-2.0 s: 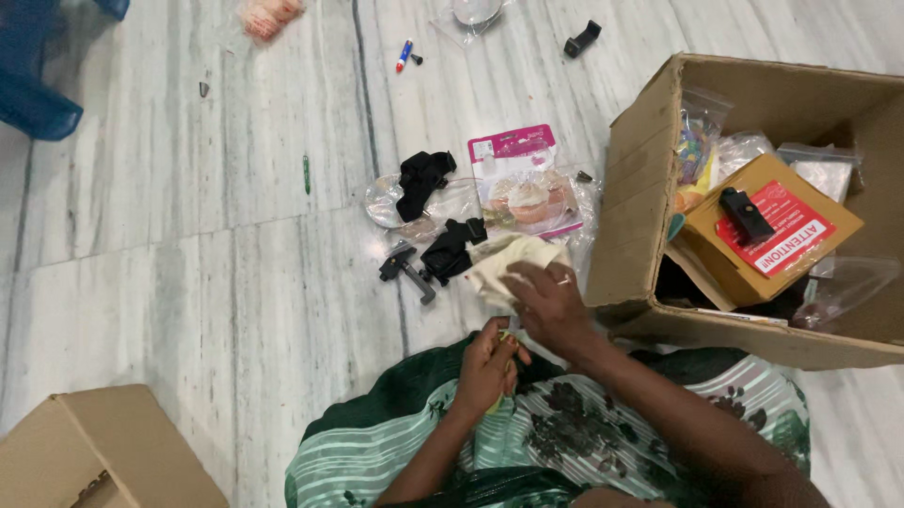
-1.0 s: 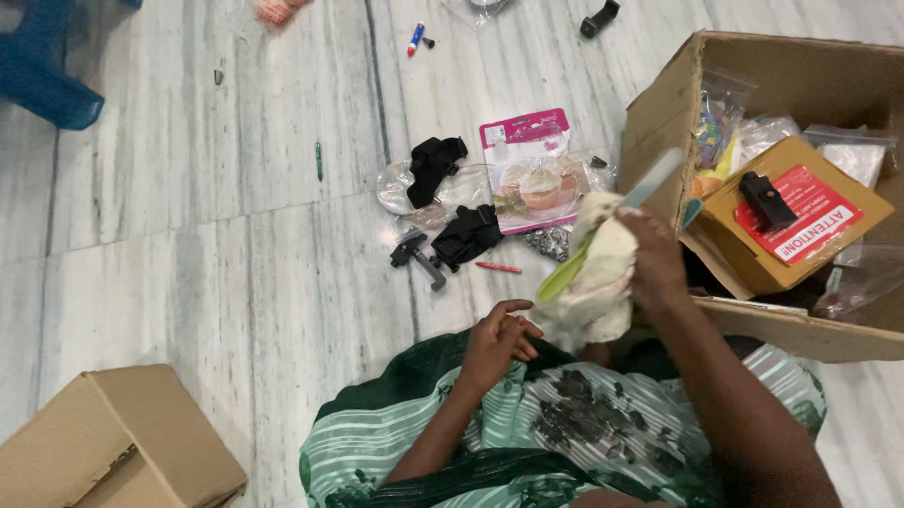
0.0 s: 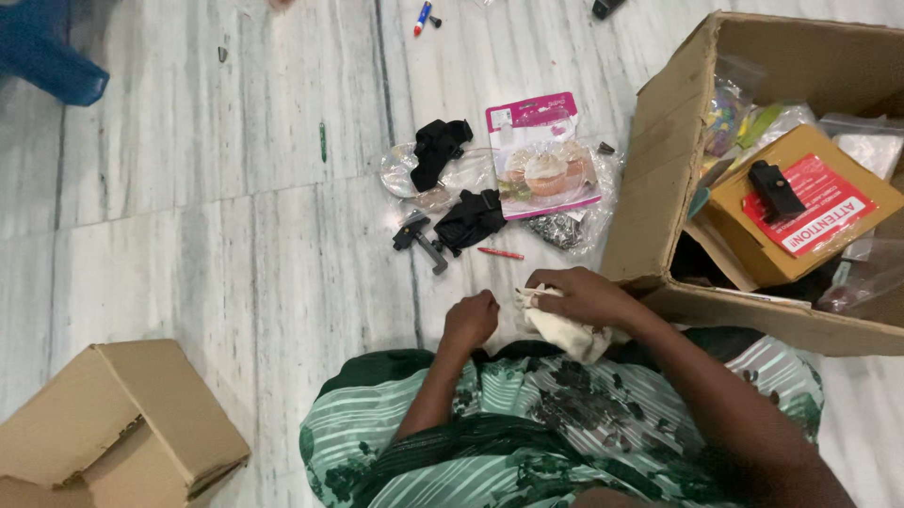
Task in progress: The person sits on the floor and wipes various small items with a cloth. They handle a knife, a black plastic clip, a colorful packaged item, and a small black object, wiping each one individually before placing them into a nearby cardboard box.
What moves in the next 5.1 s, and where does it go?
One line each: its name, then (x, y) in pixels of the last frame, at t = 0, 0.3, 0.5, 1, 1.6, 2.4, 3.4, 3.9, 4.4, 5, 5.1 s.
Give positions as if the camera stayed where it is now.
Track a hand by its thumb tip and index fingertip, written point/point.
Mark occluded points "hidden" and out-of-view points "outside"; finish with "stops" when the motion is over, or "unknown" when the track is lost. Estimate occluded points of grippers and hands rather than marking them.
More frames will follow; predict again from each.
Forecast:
cream cloth: (568, 332) (553, 355) (542, 329) (589, 229) (550, 261) (627, 186) (653, 171) (552, 239) (616, 214) (559, 276) (570, 279)
black head strap with phone mount: (459, 226) (459, 226) (461, 219) (492, 227) (528, 247) (514, 261) (424, 221) (526, 222) (525, 232) (499, 251) (509, 256)
left hand: (494, 307)/(490, 307) (423, 242)/(413, 241) (446, 249)/(423, 246) (450, 227)/(439, 213) (508, 256)/(518, 218) (480, 244)/(497, 232) (423, 224)/(421, 201) (537, 247)/(550, 244) (509, 234)/(515, 217) (486, 243)/(484, 206) (508, 243)/(492, 217)
right hand: (536, 304)/(529, 293) (516, 338)/(507, 322) (517, 298)/(511, 286) (634, 191)/(616, 179) (532, 271)/(539, 237) (633, 206)/(611, 186) (630, 198)/(635, 184) (550, 255)/(562, 207) (639, 192)/(632, 171) (544, 284)/(537, 273) (552, 288)/(543, 271)

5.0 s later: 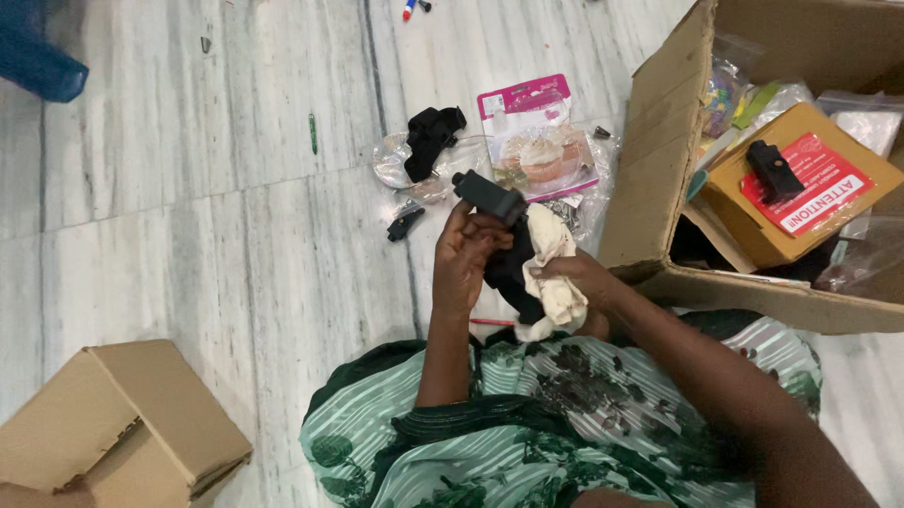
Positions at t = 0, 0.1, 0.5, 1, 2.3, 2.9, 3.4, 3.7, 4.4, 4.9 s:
cream cloth: (554, 268) (564, 271) (565, 278) (641, 156) (492, 359) (523, 308) (565, 292) (654, 268) (733, 176) (669, 197)
black head strap with phone mount: (503, 243) (512, 247) (504, 254) (427, 227) (395, 278) (468, 255) (491, 262) (609, 206) (828, 127) (828, 127)
left hand: (480, 236)/(477, 199) (502, 236)/(485, 209) (491, 228)/(493, 207) (431, 240)/(423, 206) (331, 253)/(360, 238) (473, 246)/(443, 225) (440, 228)/(456, 213) (514, 234)/(541, 238) (436, 230)/(422, 211) (430, 229)/(404, 203)
right hand: (538, 276)/(531, 266) (547, 280)/(538, 264) (551, 290)/(534, 269) (602, 211)/(623, 169) (499, 359)/(481, 315) (511, 318)/(508, 257) (544, 257)/(542, 244) (662, 201)/(658, 173) (741, 186)/(735, 166) (671, 199)/(677, 171)

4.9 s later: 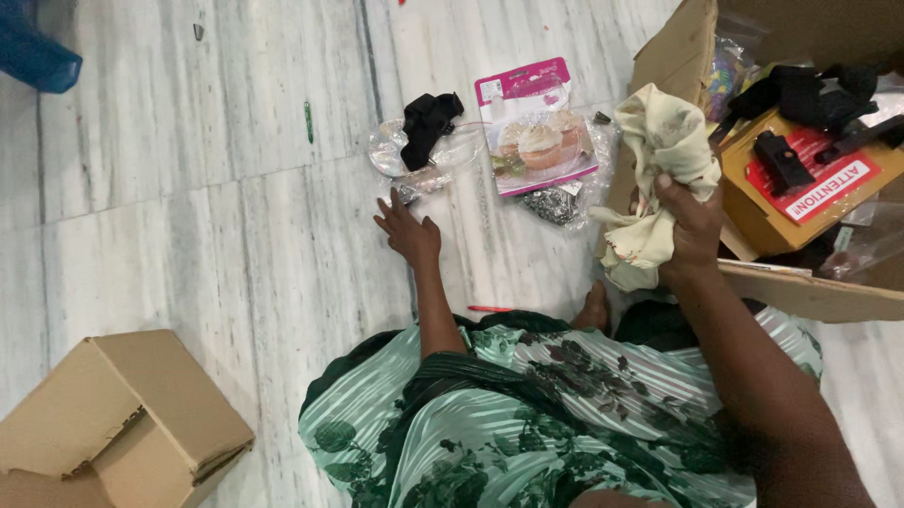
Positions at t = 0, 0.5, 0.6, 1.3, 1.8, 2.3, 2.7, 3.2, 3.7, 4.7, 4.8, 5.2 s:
cream cloth: (657, 176) (645, 180) (643, 181) (560, 227) (582, 217) (583, 230) (592, 211) (581, 210) (584, 218) (573, 198) (569, 199) (591, 191)
clear bag of colorful cupcake liners: (393, 151) (419, 189) (424, 193) (504, 247) (525, 214) (525, 218) (524, 222) (516, 218) (527, 205) (519, 214) (516, 216) (513, 204)
left hand: (426, 222)/(399, 197) (453, 221)/(445, 216) (455, 214)/(452, 214) (467, 209)/(493, 192) (495, 217)/(510, 205) (497, 214)/(508, 204) (496, 213)/(501, 210) (477, 206)/(498, 198) (502, 222)/(503, 213) (523, 229)/(524, 205) (525, 229)/(526, 210) (501, 216)/(507, 210)
right hand: (659, 178)/(665, 150) (647, 184)/(655, 150) (645, 185)/(656, 146) (540, 242)/(555, 182) (564, 213)/(578, 172) (565, 225)/(563, 168) (581, 203)/(590, 158) (563, 215)/(578, 172) (568, 207)/(577, 170) (552, 226)/(576, 163) (553, 227)/(574, 165) (587, 190)/(608, 150)

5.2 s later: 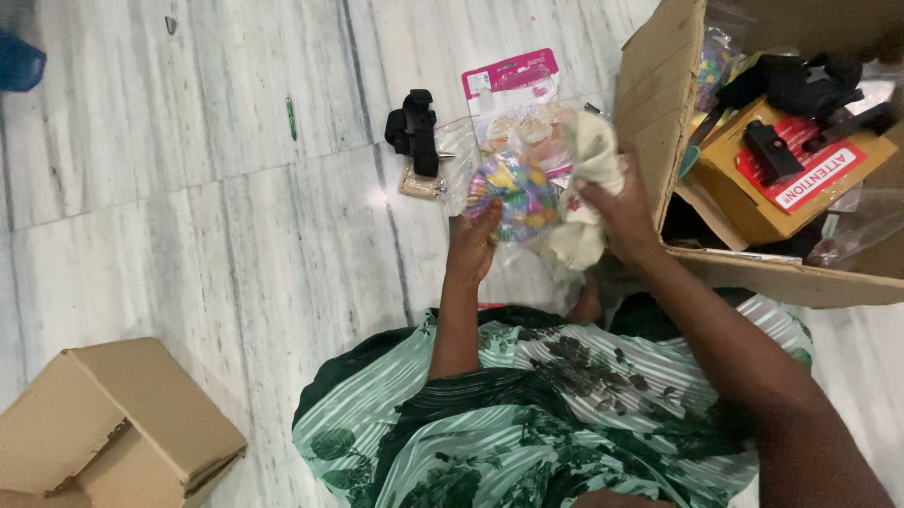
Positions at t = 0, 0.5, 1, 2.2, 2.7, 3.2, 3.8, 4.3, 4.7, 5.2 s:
cream cloth: (588, 183) (527, 208) (599, 158) (608, 140) (528, 213) (536, 280) (555, 289) (618, 212) (612, 209) (534, 200)
small black phone clip: (453, 229) (453, 229) (453, 229) (453, 229) (453, 229) (453, 229) (453, 229) (453, 229) (483, 226) (545, 244)
clear bag of colorful cupcake liners: (514, 198) (536, 212) (559, 227) (536, 212) (517, 251) (531, 313) (514, 224) (724, 77) stops
left hand: (495, 208)/(501, 202) (522, 225)/(545, 215) (502, 226)/(531, 208) (489, 210)/(502, 171) (485, 209)/(504, 181) (522, 214)/(554, 188) (437, 205)/(483, 164) (414, 207)/(402, 198) (485, 221)/(473, 209) (526, 223)/(535, 210)
right hand: (584, 183)/(604, 141) (528, 238)/(517, 195) (609, 161)/(593, 149) (602, 174)/(604, 138) (543, 251)/(519, 229) (533, 263)/(533, 273) (542, 226)/(532, 237) (666, 147)/(627, 142) (660, 146)/(630, 141) (528, 226)/(529, 187)

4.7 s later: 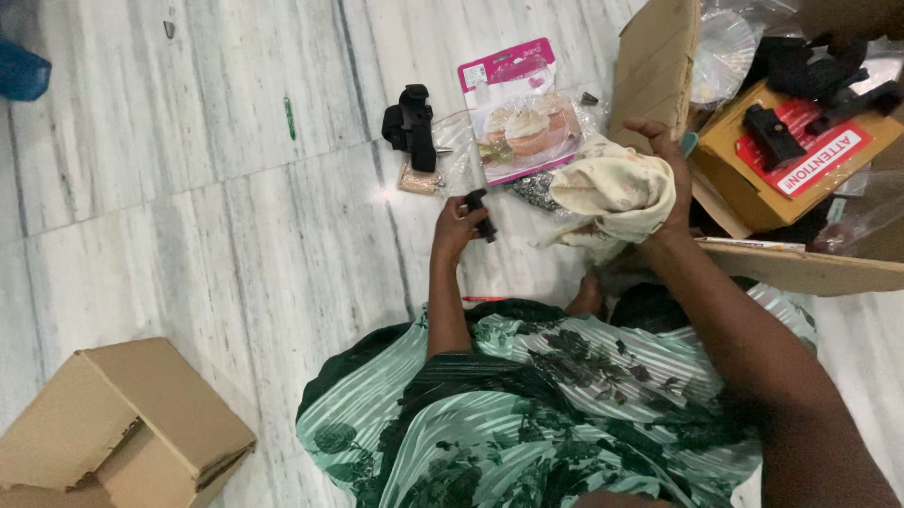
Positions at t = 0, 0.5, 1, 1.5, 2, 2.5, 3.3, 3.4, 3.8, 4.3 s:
cream cloth: (614, 195) (534, 187) (561, 180) (580, 188) (547, 224) (562, 233) (526, 201) (525, 201) (544, 213) (546, 273)
small black phone clip: (480, 216) (540, 233) (574, 203) (534, 207) (515, 196) (529, 201) hidden hidden hidden (514, 199)
left hand: (486, 209)/(473, 197) (527, 211)/(535, 197) (525, 206)/(541, 191) (521, 200)/(524, 183) (521, 197)/(521, 187) (511, 194)/(519, 174) (529, 211)/(532, 194) (528, 211)/(532, 193) (528, 213)/(534, 196) (480, 201)/(498, 172)
right hand: (665, 127)/(633, 123) (528, 214)/(528, 174) (569, 174)/(569, 156) (591, 151)/(590, 145) (536, 225)/(533, 182) (542, 200)/(543, 183) (542, 228)/(524, 196) (539, 229)/(526, 196) (544, 219)/(545, 195) (534, 223)/(526, 215)

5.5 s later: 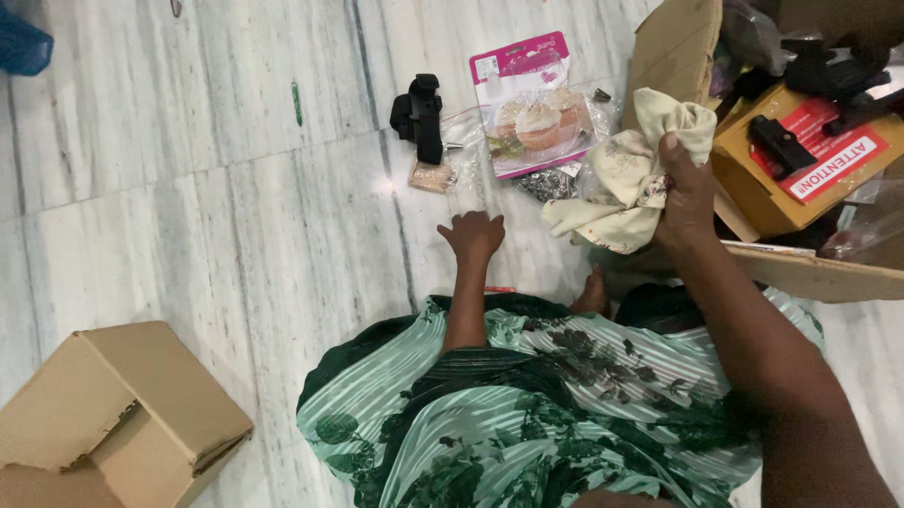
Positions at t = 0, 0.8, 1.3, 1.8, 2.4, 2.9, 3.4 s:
cream cloth: (633, 172) (625, 180) (625, 165) (542, 180) (579, 205) (509, 199) (615, 138)
clear zip bag of toothpicks: (435, 172) (490, 235) (498, 192) (542, 247) (504, 209) (555, 183) (545, 207)
left hand: (494, 217)/(474, 211) (463, 220)/(435, 210) (483, 199)/(492, 185) (527, 208)/(540, 203) (452, 187)/(482, 169) (494, 195)/(510, 175) (521, 195)/(542, 169)
right hand: (671, 138)/(663, 115) (654, 146)/(647, 124) (639, 159)/(634, 128) (551, 198)/(552, 159) (573, 184)/(562, 171) (531, 237)/(519, 193) (617, 139)/(656, 95)

